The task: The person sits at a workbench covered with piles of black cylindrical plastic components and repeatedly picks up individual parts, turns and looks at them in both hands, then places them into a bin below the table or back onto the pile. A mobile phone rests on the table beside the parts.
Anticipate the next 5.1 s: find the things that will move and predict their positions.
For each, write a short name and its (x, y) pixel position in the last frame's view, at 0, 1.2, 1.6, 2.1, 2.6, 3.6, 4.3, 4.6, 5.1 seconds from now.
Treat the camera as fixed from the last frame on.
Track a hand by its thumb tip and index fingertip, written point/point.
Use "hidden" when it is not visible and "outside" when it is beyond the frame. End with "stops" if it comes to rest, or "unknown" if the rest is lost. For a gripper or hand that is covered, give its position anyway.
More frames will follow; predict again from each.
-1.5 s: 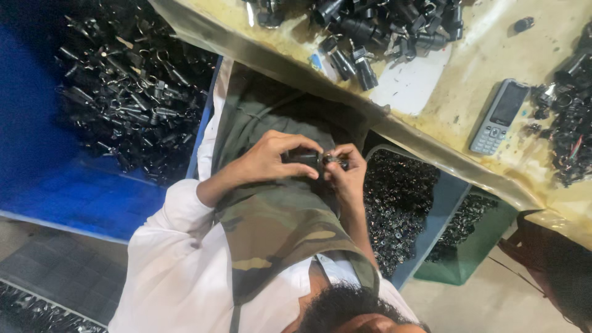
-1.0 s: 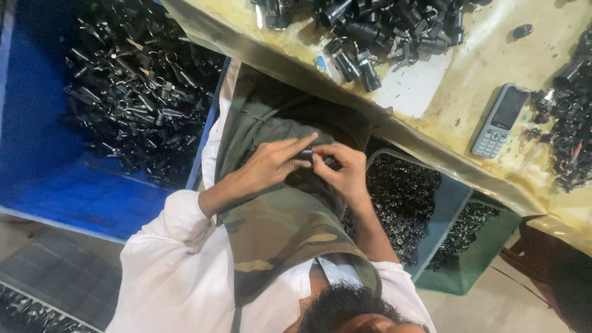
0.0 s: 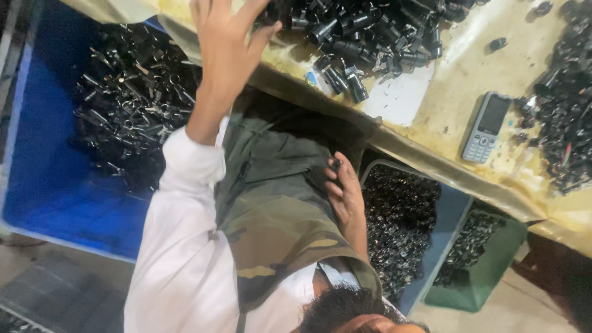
black cylindrical lock housing: hidden hidden (265, 11) (300, 114) (291, 140) (295, 132) (304, 161) (304, 167) (298, 169)
left hand: (276, 30)/(265, 5) (234, 114)/(232, 103) (285, 30)/(295, 4) (322, 126)/(320, 101) (298, 154)/(305, 128) (301, 137)/(313, 115) (302, 171)/(316, 137) (301, 179)/(319, 146) (300, 178)/(314, 149)
right hand: (345, 165)/(338, 154) (344, 158)/(332, 151) (330, 165)/(321, 157) (327, 178)/(318, 180) (455, 125)/(447, 122) (320, 168)/(324, 165) (310, 171)/(311, 159) (316, 168)/(317, 162) (306, 167)/(305, 165)

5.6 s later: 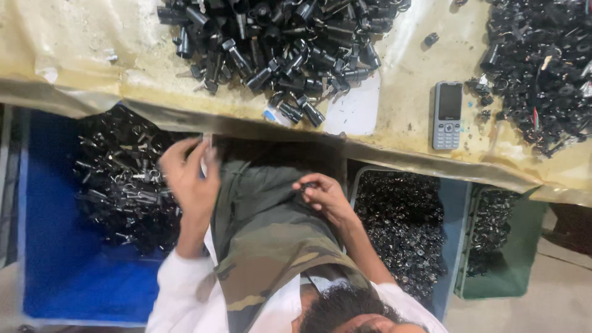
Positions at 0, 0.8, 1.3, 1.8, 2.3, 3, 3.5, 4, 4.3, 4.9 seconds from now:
black cylindrical lock housing: hidden (273, 173) (286, 187) (180, 175) hidden hidden hidden hidden hidden hidden
black cylindrical lock housing: hidden hidden hidden hidden hidden hidden (256, 94) (252, 88) (244, 76) (243, 74)
left hand: (213, 152)/(206, 140) (283, 180)/(290, 152) (284, 197)/(288, 160) (194, 163)/(181, 159) (192, 60)/(165, 40) (254, 61)/(232, 36) (265, 103)/(257, 84) (254, 100)/(244, 81) (250, 88)/(236, 69) (252, 85)/(235, 66)
right hand: (306, 191)/(303, 181) (308, 194)/(309, 183) (301, 183)/(304, 176) (359, 174)/(359, 169) (352, 166)/(351, 165) (371, 169)/(373, 172) (390, 183)/(388, 174) (373, 174)/(378, 165) (430, 188)/(423, 177) (419, 189)/(419, 178)

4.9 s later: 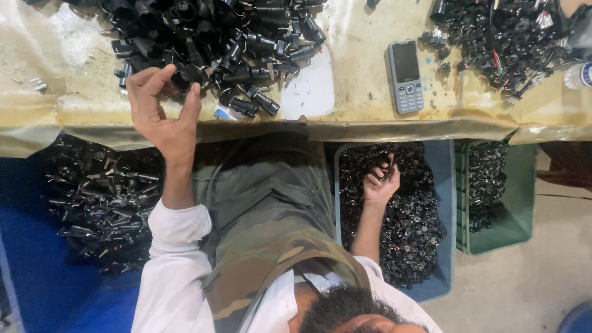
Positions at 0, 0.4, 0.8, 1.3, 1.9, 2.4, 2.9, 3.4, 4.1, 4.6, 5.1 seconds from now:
black cylindrical lock housing: (185, 77) (163, 57) (229, 127) (279, 174) (271, 196) hidden hidden hidden hidden hidden hidden
black cylindrical lock housing: (265, 102) (265, 102) (265, 102) (265, 102) (265, 102) (265, 102) (250, 126) (230, 157) (264, 182) hidden hidden
small round black insert: hidden hidden hidden hidden hidden hidden (294, 185) (288, 191) (276, 179) hidden hidden
left hand: (198, 86)/(172, 70) (184, 72)/(152, 52) (225, 131)/(234, 100) (281, 186)/(278, 153) (275, 204)/(272, 175) (227, 159)/(230, 148) (267, 101)/(271, 80) (211, 164)/(234, 145) (273, 194)/(268, 161) (155, 174)/(144, 173) (250, 107)/(245, 83)
right hand: (400, 157)/(397, 146) (340, 166)/(327, 156) (323, 168)/(306, 171) (289, 170)/(295, 168) (281, 191)/(280, 189) (285, 181)/(278, 181) (302, 184)/(291, 178) (287, 192)/(289, 190) (283, 178)/(283, 173) (305, 168)/(296, 158) (314, 172)/(297, 165)

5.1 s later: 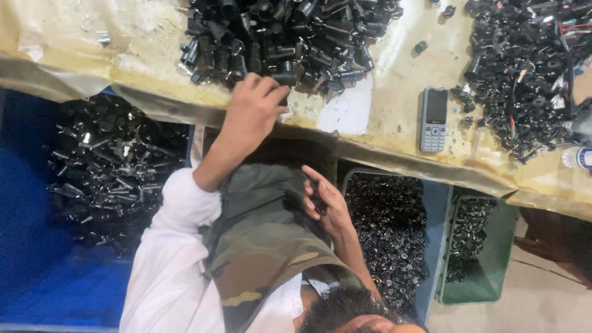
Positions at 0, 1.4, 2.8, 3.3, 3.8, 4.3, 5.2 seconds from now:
black cylindrical lock housing: (280, 99) (258, 159) (276, 196) hidden hidden hidden hidden
black cylindrical lock housing: (284, 80) (284, 80) (284, 80) (284, 80) (276, 79) (266, 134) (279, 183)
small round black insert: hidden hidden hidden hidden (310, 195) (286, 192) hidden
left hand: (288, 110)/(290, 87) (266, 172)/(266, 144) (280, 210)/(286, 180) (210, 147)/(209, 136) (284, 96)/(282, 71) (275, 150)/(258, 125) (278, 198)/(285, 165)
right hand: (326, 187)/(310, 176) (294, 180)/(284, 172) (286, 201)/(287, 196) (299, 188)/(294, 180) (313, 201)/(310, 186) (288, 195)/(287, 189) (289, 188)/(289, 182)

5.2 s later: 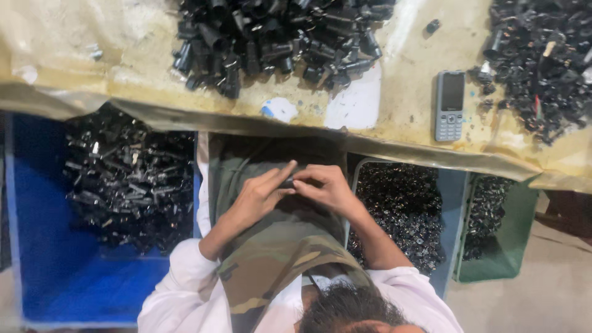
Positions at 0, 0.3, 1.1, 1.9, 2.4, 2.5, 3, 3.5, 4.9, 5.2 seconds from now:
black cylindrical lock housing: (288, 183) (280, 173) hidden hidden hidden hidden hidden hidden hidden hidden
black cylindrical lock housing: hidden hidden (252, 76) (295, 155) (287, 183) (287, 185) hidden hidden hidden hidden
black cylindrical lock housing: hidden hidden hidden hidden hidden hidden hidden (168, 42) (218, 167) hidden
left hand: (288, 196)/(293, 164) (275, 177)/(270, 156) (261, 92)/(260, 70) (292, 152)/(308, 139) (289, 193)/(292, 159) (290, 197)/(294, 164) (209, 153)/(197, 144) (179, 54)/(158, 30) (227, 164)/(219, 152) (193, 137)/(182, 130)
right hand: (299, 185)/(298, 179) (310, 163)/(305, 157) (329, 178)/(316, 171) (316, 183)/(314, 177) (302, 178)/(304, 173) (299, 189)/(297, 183) (330, 167)/(308, 179) (322, 178)/(314, 165) (340, 166)/(339, 159) (359, 168)/(353, 168)

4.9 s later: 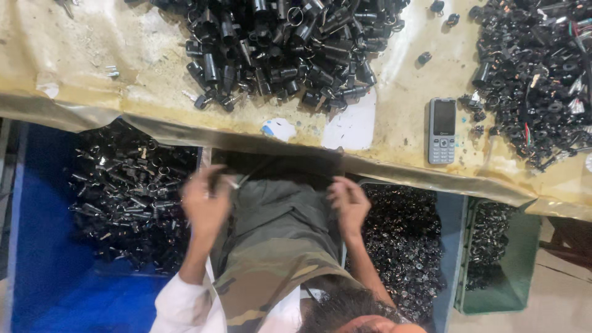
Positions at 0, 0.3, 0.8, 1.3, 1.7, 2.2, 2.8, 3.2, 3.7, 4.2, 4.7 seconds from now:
black cylindrical lock housing: hidden hidden hidden hidden (352, 75) (342, 79) (357, 95) (302, 193) (286, 199) hidden hidden
left hand: (227, 180)/(220, 168) (196, 153)/(187, 146) (298, 73)/(294, 48) (340, 109)/(344, 89) (350, 105)/(357, 94) (338, 107)/(353, 96) (355, 111)/(368, 89) (307, 207)/(317, 179) (288, 210)/(289, 179) (265, 193)/(260, 190) (258, 157)/(252, 140)
right hand: (338, 186)/(337, 180) (358, 189)/(352, 189) (353, 174)/(335, 178) (346, 183)/(341, 175) (377, 180)/(372, 166) (393, 185)/(395, 169) (402, 205)/(389, 202) (316, 199)/(317, 193) (298, 199)/(300, 191) (300, 181)/(297, 182) (319, 189)/(306, 187)

